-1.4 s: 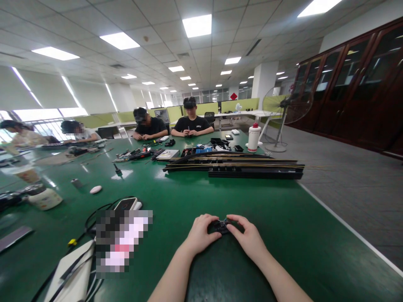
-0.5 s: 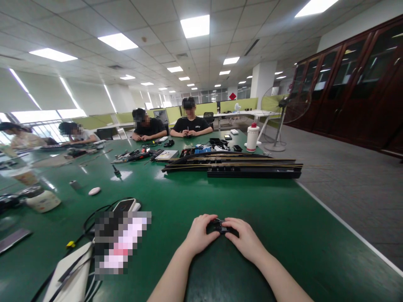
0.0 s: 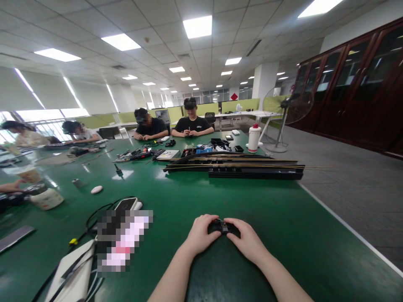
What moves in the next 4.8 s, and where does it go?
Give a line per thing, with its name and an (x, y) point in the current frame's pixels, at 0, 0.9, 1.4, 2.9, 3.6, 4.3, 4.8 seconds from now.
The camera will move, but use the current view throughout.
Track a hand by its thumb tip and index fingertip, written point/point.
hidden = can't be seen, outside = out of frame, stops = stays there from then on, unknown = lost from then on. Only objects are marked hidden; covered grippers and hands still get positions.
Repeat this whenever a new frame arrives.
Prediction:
small gray mouse scroll wheel: (224, 223) (224, 223) (224, 223) (223, 225) (225, 224) (231, 215) (237, 211)
right hand: (230, 234)/(224, 221) (230, 233)/(224, 221) (229, 233)/(224, 221) (225, 235)/(222, 228) (227, 229)/(225, 222) (232, 219)/(232, 212) (238, 213)/(239, 208)

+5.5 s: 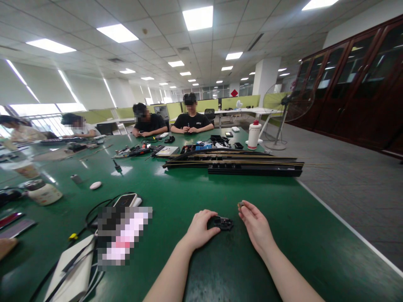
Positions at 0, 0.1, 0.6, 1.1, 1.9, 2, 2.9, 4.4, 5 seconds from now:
small gray mouse scroll wheel: (239, 205) (239, 205) (240, 204) (231, 210) (223, 220) stops
right hand: (242, 207)/(243, 202) (242, 207)/(243, 202) (243, 207)/(242, 203) (232, 214)/(232, 207) (226, 230)/(221, 223) (225, 229)/(221, 223) (225, 228)/(221, 223) (228, 228)/(222, 219) (229, 228)/(223, 218)

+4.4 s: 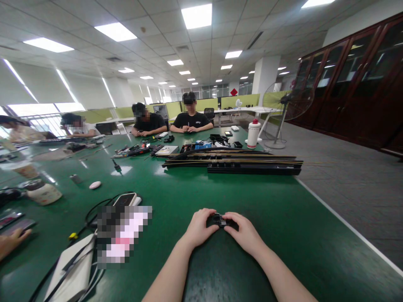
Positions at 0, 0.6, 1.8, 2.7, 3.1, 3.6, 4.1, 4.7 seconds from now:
small gray mouse scroll wheel: (223, 217) (223, 217) (223, 219) (223, 219) (225, 217) (230, 209) (236, 205) (239, 204)
right hand: (227, 226)/(221, 218) (228, 227)/(222, 217) (225, 228)/(221, 221) (225, 226)/(222, 221) (227, 221)/(225, 215) (231, 212)/(231, 208) (238, 207)/(238, 202) (241, 205)/(239, 202)

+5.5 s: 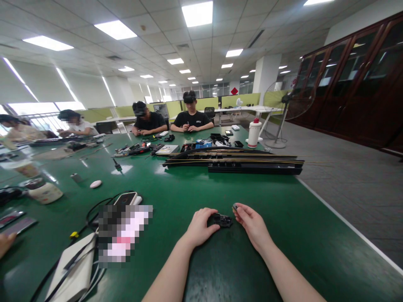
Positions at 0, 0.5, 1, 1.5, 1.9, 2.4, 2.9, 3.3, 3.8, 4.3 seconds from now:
small gray mouse scroll wheel: (234, 206) (225, 214) (223, 218) stops
right hand: (237, 208)/(235, 205) (228, 218)/(227, 211) (225, 226)/(221, 221) (229, 228)/(222, 215) stops

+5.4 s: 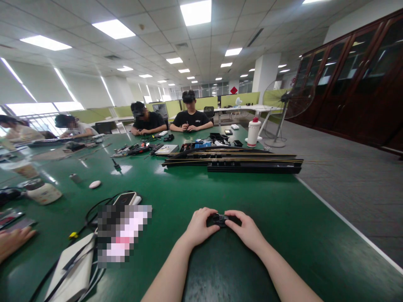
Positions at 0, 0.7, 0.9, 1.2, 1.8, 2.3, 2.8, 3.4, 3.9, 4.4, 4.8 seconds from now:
small gray mouse scroll wheel: (225, 216) (233, 205) (235, 203) (238, 202) (239, 201) (234, 205) (226, 212) (222, 217) stops
right hand: (227, 220)/(225, 215) (235, 207)/(235, 202) (238, 206)/(237, 200) (241, 205)/(240, 199) (242, 204)/(241, 199) (237, 207)/(236, 201) (227, 216)/(226, 210) (224, 227)/(220, 221) (227, 225)/(221, 213) stops

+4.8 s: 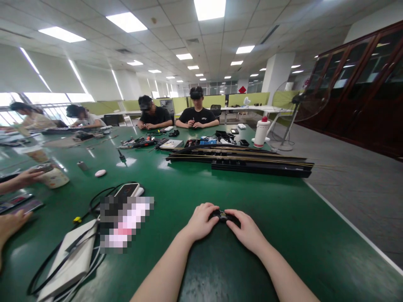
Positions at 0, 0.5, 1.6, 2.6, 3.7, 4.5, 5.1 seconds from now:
small gray mouse scroll wheel: (224, 213) (223, 215) (224, 216) (236, 206) (239, 204) (236, 205) (236, 206)
right hand: (228, 222)/(224, 212) (229, 222)/(224, 214) (226, 223)/(223, 217) (236, 210)/(236, 203) (242, 206)/(240, 200) (239, 207)/(238, 202) (239, 208)/(238, 202)

